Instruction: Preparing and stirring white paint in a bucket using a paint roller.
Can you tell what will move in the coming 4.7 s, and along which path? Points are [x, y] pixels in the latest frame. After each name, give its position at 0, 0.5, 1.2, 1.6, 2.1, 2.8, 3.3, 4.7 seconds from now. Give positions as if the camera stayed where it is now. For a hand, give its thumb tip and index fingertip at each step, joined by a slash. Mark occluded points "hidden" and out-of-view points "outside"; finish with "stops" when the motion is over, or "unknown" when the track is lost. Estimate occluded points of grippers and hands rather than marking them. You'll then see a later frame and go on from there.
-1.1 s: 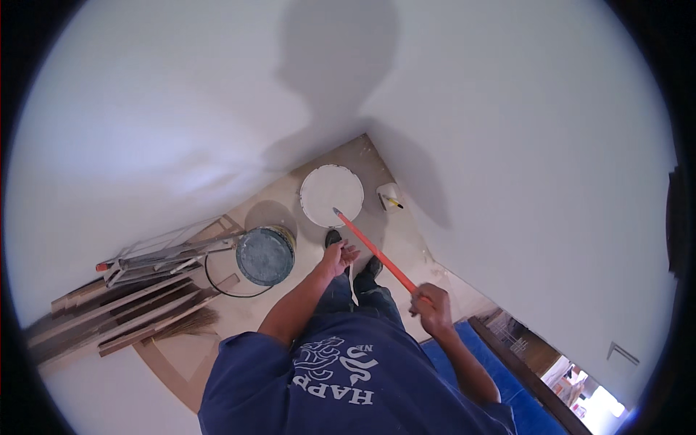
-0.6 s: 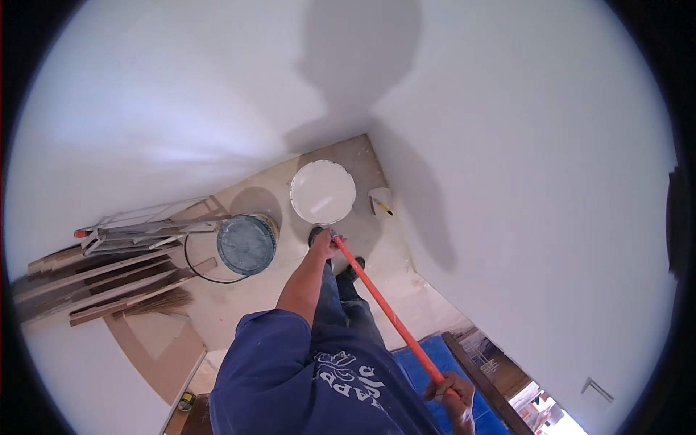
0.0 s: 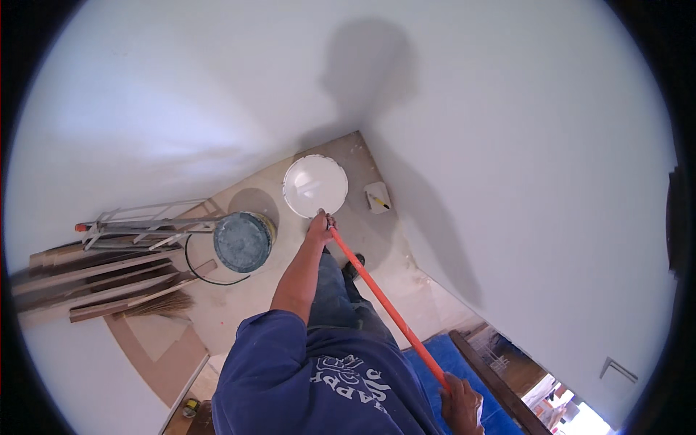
paint roller with orange extension pole: [376, 291] [379, 293] [385, 283] [384, 288] [390, 283] [389, 272] [378, 272] [356, 258]
left hand: [322, 210]/[326, 215] [316, 212]/[322, 219] [304, 213]/[327, 215] [304, 214]/[321, 217] [324, 210]/[341, 211] [294, 246]/[315, 250] [258, 255]/[296, 237] [260, 310]/[280, 301]
right hand: [445, 390]/[449, 378] [457, 380]/[455, 377] [479, 358]/[473, 359] [476, 364]/[470, 367] [480, 372]/[473, 376] [462, 339]/[457, 340] [443, 328]/[440, 328] [392, 290]/[394, 282]

